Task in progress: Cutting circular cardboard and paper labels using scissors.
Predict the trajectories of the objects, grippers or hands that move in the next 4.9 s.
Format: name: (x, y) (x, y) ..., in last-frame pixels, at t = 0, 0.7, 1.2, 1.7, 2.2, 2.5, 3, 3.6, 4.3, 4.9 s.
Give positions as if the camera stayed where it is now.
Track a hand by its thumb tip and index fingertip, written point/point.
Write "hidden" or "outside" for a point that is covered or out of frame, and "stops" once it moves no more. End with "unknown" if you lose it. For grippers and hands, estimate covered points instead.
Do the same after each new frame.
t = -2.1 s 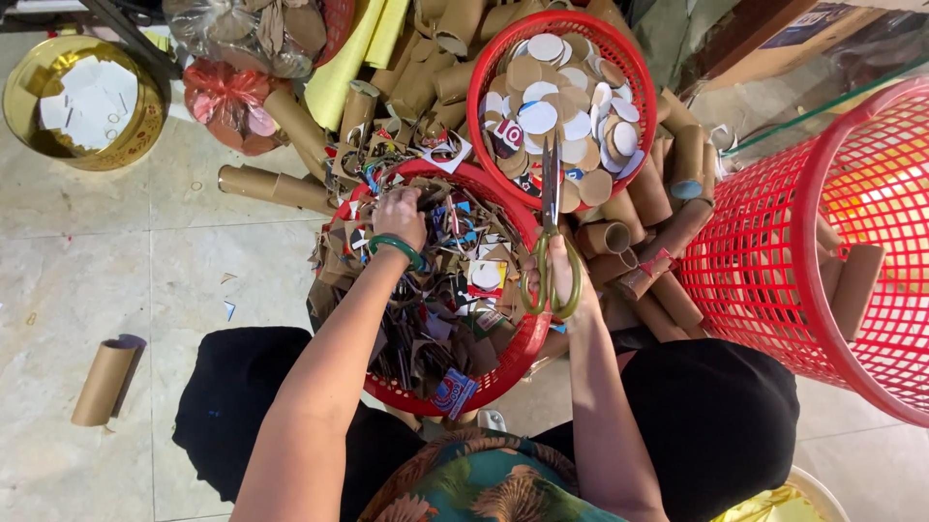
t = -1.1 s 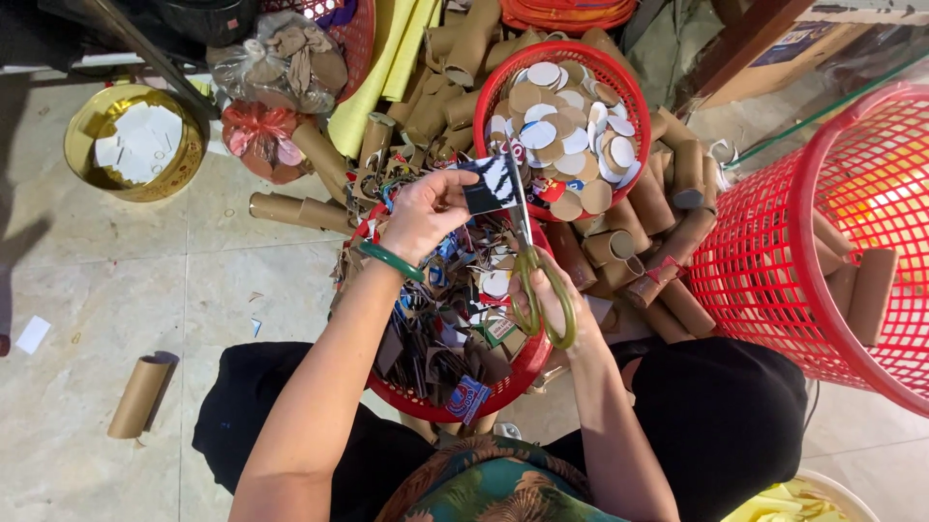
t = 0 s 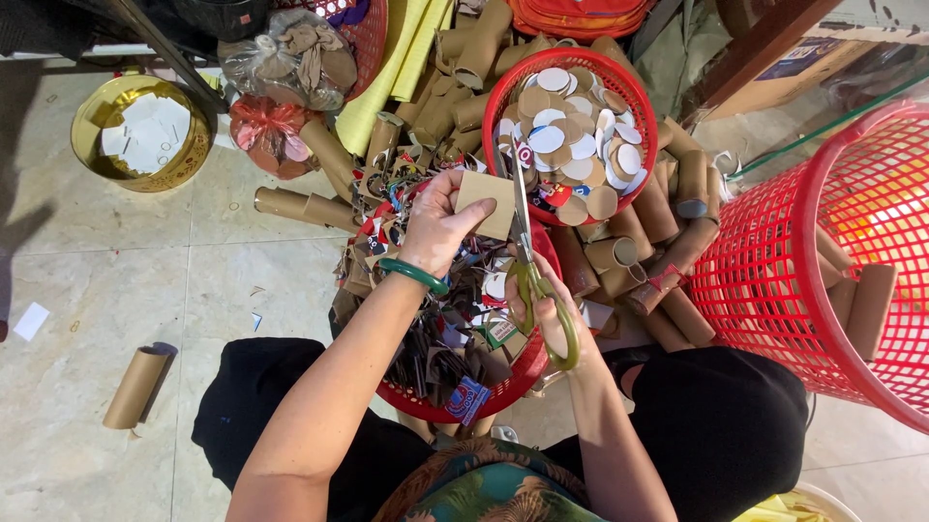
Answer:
left hand: (490, 204)/(481, 182) (493, 211)/(490, 188) (500, 219)/(493, 194) (486, 200)/(476, 182) (488, 205)/(476, 181) (479, 192)/(462, 175) (489, 198)/(478, 179) (500, 213)/(496, 196) (501, 225)/(500, 205) (484, 206)/(487, 195)
right hand: (549, 307)/(512, 249) (557, 302)/(510, 256) (565, 304)/(513, 249) (559, 305)/(511, 257) (557, 302)/(509, 257) (544, 306)/(505, 259) (549, 302)/(504, 262) (535, 307)/(524, 248) (550, 306)/(507, 254) (532, 297)/(502, 260)

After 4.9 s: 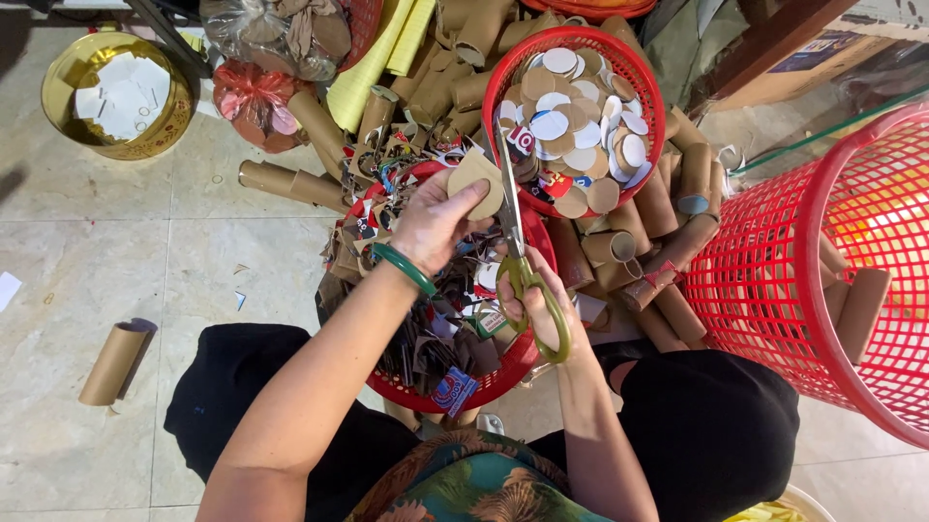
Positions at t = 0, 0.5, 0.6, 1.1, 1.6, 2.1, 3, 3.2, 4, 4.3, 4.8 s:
green-handled scissors: (517, 246) (522, 248) (523, 248) (518, 249) (520, 244) (527, 247) (523, 248) (522, 248) (566, 236) (559, 235) (545, 236)
cardboard piece with black-and-white printed side: (476, 187) (481, 199) (481, 199) (480, 209) (487, 195) (486, 201) (463, 183) (464, 162) (606, 117) stops
left hand: (483, 189)/(486, 178) (492, 201)/(494, 187) (492, 203)/(495, 191) (489, 212)/(495, 198) (490, 194)/(497, 182) (494, 205)/(499, 195) (463, 188)/(464, 178) (452, 165)/(458, 164) (445, 209)/(457, 191) (437, 216)/(457, 189) (477, 237)/(467, 220)
right hand: (531, 292)/(499, 248) (549, 297)/(501, 254) (549, 303)/(502, 253) (552, 307)/(500, 257) (545, 299)/(514, 239) (557, 306)/(509, 249) (540, 294)/(510, 259) (544, 289)/(509, 250) (575, 244)/(551, 237) (561, 248)/(544, 242) (544, 254)/(533, 244)

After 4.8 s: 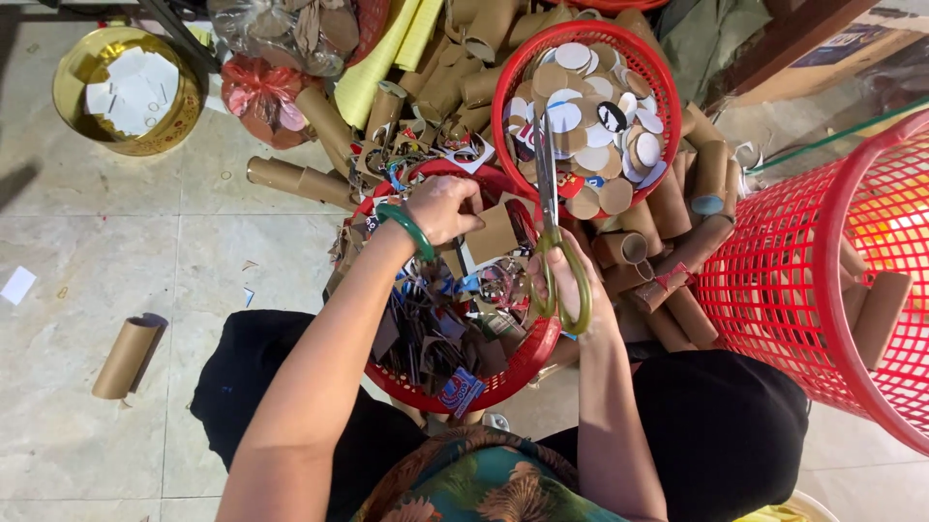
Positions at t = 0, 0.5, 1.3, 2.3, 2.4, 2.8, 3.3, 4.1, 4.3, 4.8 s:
green-handled scissors: (550, 228) (560, 211) (529, 214) (528, 211) (525, 212) (530, 214) (528, 215) (525, 215) (521, 211) (522, 207)
brown cardboard piece: (491, 233) (509, 183) (488, 163) (485, 170) (481, 164) (487, 182) (481, 172) (484, 181) (480, 176) (488, 180)
left hand: (482, 228)/(472, 211) (488, 173)/(486, 157) (491, 169)/(489, 145) (489, 181)/(489, 153) (485, 176)/(480, 145) (484, 185)/(484, 150) (481, 172)/(478, 142) (488, 178)/(478, 155) (487, 171)/(479, 148) (492, 179)/(490, 168)
right hand: (549, 246)/(538, 236) (574, 266)/(552, 204) (557, 269)/(517, 218) (553, 265)/(510, 225) (548, 264)/(508, 228) (558, 278)/(528, 224) (561, 276)/(513, 227) (559, 275)/(529, 224) (555, 266)/(506, 228) (549, 264)/(512, 216)

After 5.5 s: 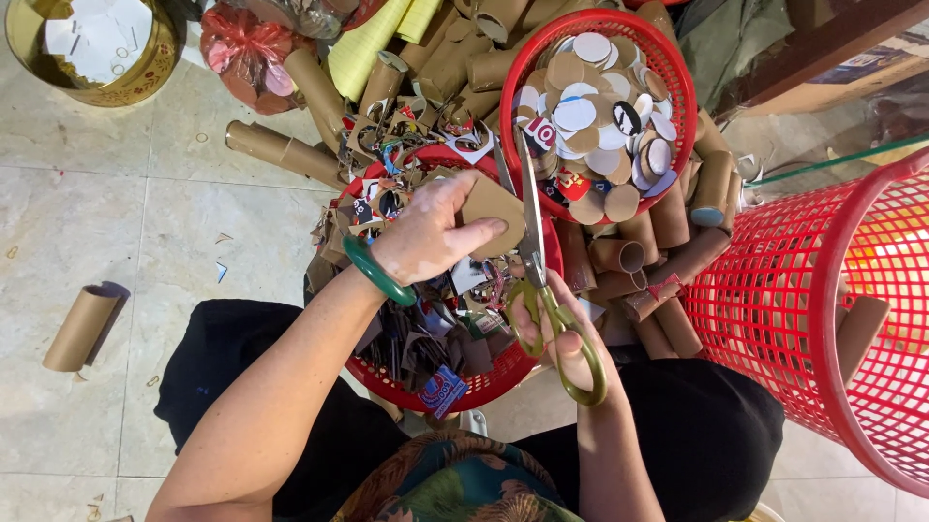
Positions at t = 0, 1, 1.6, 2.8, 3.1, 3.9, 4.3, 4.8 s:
green-handled scissors: (534, 264) (538, 259) (546, 254) (541, 254) (533, 258) (568, 250) (562, 255) (534, 259)
brown cardboard piece: (492, 215) (495, 219) (504, 216) (497, 202) (480, 138) hidden hidden hidden
left hand: (499, 227)/(494, 200) (498, 211)/(493, 195) (501, 227)/(500, 209) (487, 200)/(491, 188) (464, 151)/(469, 146) (433, 269)/(454, 246) (483, 212)/(470, 203) (495, 201)/(485, 175)
right hand: (579, 344)/(509, 267) (578, 346)/(536, 262) (580, 343)/(530, 258) (573, 321)/(521, 270) (558, 313)/(523, 265) (584, 265)/(545, 269) (573, 275)/(548, 255) (560, 325)/(532, 256)

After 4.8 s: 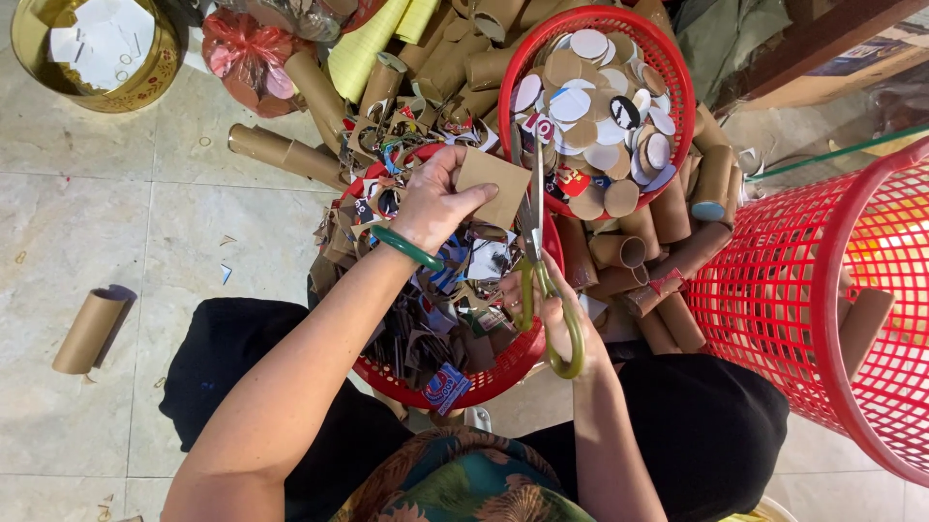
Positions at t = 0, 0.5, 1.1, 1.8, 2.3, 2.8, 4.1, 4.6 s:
brown cardboard piece: (492, 187) (494, 193) (497, 198) stops
left hand: (495, 190)/(484, 165) (497, 196)/(491, 170) (500, 202)/(499, 170) (504, 201)/(501, 179) (506, 198)/(499, 189) (504, 193)/(488, 182) (504, 199)/(503, 181) (509, 209)/(514, 182)

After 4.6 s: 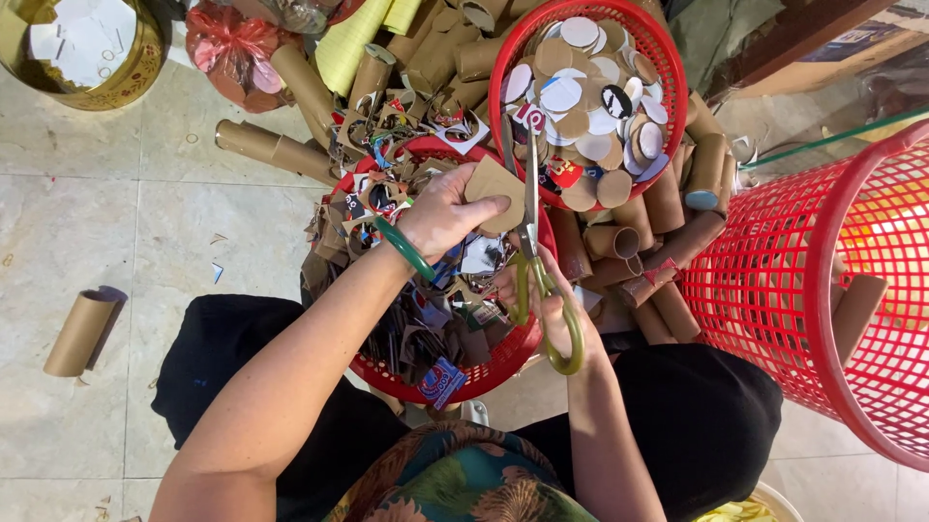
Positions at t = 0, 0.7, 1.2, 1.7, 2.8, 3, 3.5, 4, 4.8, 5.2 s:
green-handled scissors: (528, 238) (531, 237) (532, 240) (532, 241) (529, 245) (531, 246) (528, 247) (557, 229) (541, 235) (527, 228)
brown cardboard piece: (495, 194) (498, 189) (489, 179) (488, 183) (483, 203) (469, 183) (479, 131) (554, 79) stops
pale cardboard square: hidden hidden hidden hidden hidden hidden hidden hidden (442, 148) (478, 151)
left hand: (504, 205)/(508, 177) (500, 195)/(499, 171) (493, 180)/(491, 161) (492, 177)/(489, 169) (496, 195)/(488, 186) (478, 170)/(471, 164) (457, 143)/(455, 136) (487, 210)/(489, 204) (444, 182)/(427, 130) (451, 143)/(463, 144)
right hand: (562, 303)/(517, 237) (568, 302)/(515, 238) (566, 296)/(514, 246) (564, 298)/(515, 251) (559, 302)/(511, 255) (555, 302)/(514, 257) (538, 294)/(517, 259) (571, 242)/(543, 231) (541, 257)/(527, 239) (551, 266)/(511, 237)

